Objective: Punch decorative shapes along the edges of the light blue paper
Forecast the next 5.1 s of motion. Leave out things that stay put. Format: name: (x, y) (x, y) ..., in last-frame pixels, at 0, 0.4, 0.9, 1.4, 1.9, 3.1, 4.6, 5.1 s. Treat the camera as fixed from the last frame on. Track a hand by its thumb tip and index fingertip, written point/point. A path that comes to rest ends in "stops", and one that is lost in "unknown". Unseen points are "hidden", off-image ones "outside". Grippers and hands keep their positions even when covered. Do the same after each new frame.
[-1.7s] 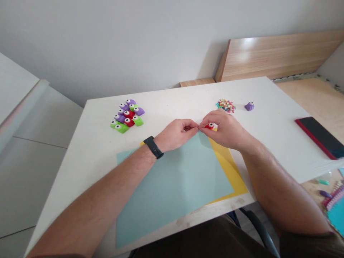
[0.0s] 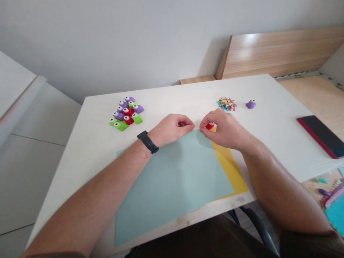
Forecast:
right hand: (204, 129)/(202, 130) (204, 130)/(202, 131) (201, 131)/(198, 131) (201, 132)/(198, 133) (201, 132)/(198, 133) (200, 131)/(197, 132) (200, 125)/(197, 124) (218, 110)/(215, 110)

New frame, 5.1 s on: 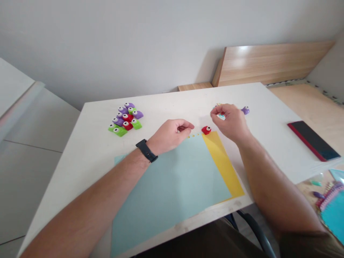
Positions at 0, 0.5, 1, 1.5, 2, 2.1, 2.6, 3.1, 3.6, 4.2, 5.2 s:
light blue paper sheet: (168, 189) (166, 187) (167, 188) (168, 188) (168, 175) (166, 175) (164, 191) (168, 186) (170, 186) stops
red craft punch: (206, 130) (206, 130) (206, 130) (206, 130) (208, 128) (209, 126) (241, 114) hidden hidden (244, 114) (244, 114)
green craft punch: (137, 125) (137, 125) (137, 125) (137, 125) (137, 125) (137, 125) (137, 125) (137, 125) (136, 125) (169, 131) (201, 125)
left hand: (193, 131)/(194, 130) (190, 133)/(191, 131) (184, 138)/(183, 132) (180, 143)/(180, 139) (177, 134)/(173, 135) (174, 134)/(170, 136) (177, 145)/(174, 147) (184, 144)/(182, 145) (138, 127)/(138, 118) (170, 134)/(166, 127) (179, 150)/(176, 143)
right hand: (214, 116)/(211, 116) (227, 110)/(225, 110) (205, 128)/(206, 122) (205, 130)/(203, 129) (206, 127)/(204, 127) (207, 124)/(205, 124) (240, 113)/(241, 112) (241, 108)/(247, 107) (227, 107)/(232, 102) (196, 126)/(195, 120) (197, 123)/(197, 124)

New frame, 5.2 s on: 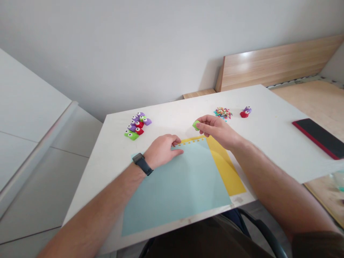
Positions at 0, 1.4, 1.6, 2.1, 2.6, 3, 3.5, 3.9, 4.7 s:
light blue paper sheet: (176, 183) (216, 180) (217, 180) (210, 169) (208, 173) (212, 180) (213, 181) stops
green craft punch: (197, 125) (191, 134) (191, 134) (194, 128) (196, 126) (183, 128) (174, 128) (174, 131) (174, 132)
left hand: (183, 151)/(181, 145) (181, 148)/(177, 150) (183, 149)/(179, 148) (179, 144)/(176, 144) (176, 147)/(173, 149) (178, 152)/(176, 154) stops
right hand: (196, 125)/(196, 126) (193, 135)/(192, 129) (192, 134)/(190, 129) (195, 131)/(195, 124) (198, 128)/(201, 119) (188, 130)/(183, 123) (180, 128)/(173, 124) (180, 130)/(173, 126) (182, 131)/(174, 126)

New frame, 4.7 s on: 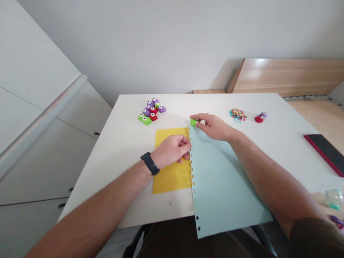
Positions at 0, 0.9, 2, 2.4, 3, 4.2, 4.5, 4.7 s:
green craft punch: (193, 123) (193, 123) (192, 127) (191, 129) stops
left hand: (193, 146)/(190, 147) (193, 147)/(190, 148) (193, 147)/(190, 147) (192, 147)/(189, 148) (192, 147)/(187, 143) (185, 138)/(185, 132) (184, 133)/(185, 128) (183, 132)/(184, 128)
right hand: (197, 124)/(190, 118) (196, 126)/(189, 119) (195, 128)/(188, 123) (193, 130)/(186, 127) (193, 131)/(189, 128) stops

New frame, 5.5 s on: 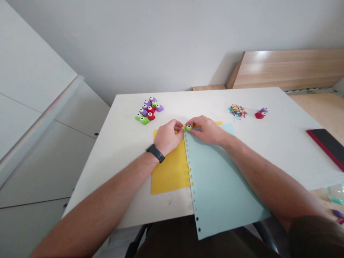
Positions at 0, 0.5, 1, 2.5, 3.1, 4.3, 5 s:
left hand: (183, 130)/(183, 128) (183, 130)/(182, 128) (183, 116)/(185, 115) (191, 116)/(192, 112) (189, 112)/(189, 112) (189, 110)/(186, 114) (189, 110)/(186, 115)
right hand: (190, 130)/(186, 127) (191, 131)/(186, 127) (192, 132)/(188, 123) (196, 131)/(193, 125) (196, 131)/(192, 126) (196, 129)/(192, 133) (197, 130)/(197, 136)

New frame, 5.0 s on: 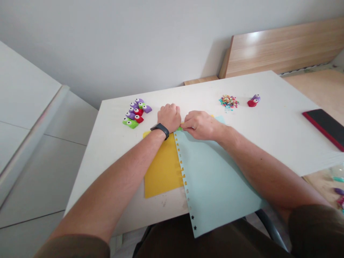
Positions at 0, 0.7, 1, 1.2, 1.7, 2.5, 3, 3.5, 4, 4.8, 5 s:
left hand: (177, 107)/(176, 112) (178, 108)/(177, 112) (179, 109)/(177, 114) (179, 109)/(177, 114) (180, 110)/(177, 113) (180, 109)/(178, 113) (171, 119)/(172, 120) (172, 130)/(172, 125) (173, 132)/(173, 127) stops
right hand: (186, 127)/(188, 134) (185, 127)/(188, 134) (185, 127)/(187, 133) (185, 127)/(187, 133) (186, 127)/(185, 133) (186, 128)/(185, 134) (182, 127)/(179, 128) (180, 127)/(176, 124) (181, 124)/(178, 120) (184, 127)/(180, 123) (184, 128)/(180, 124)

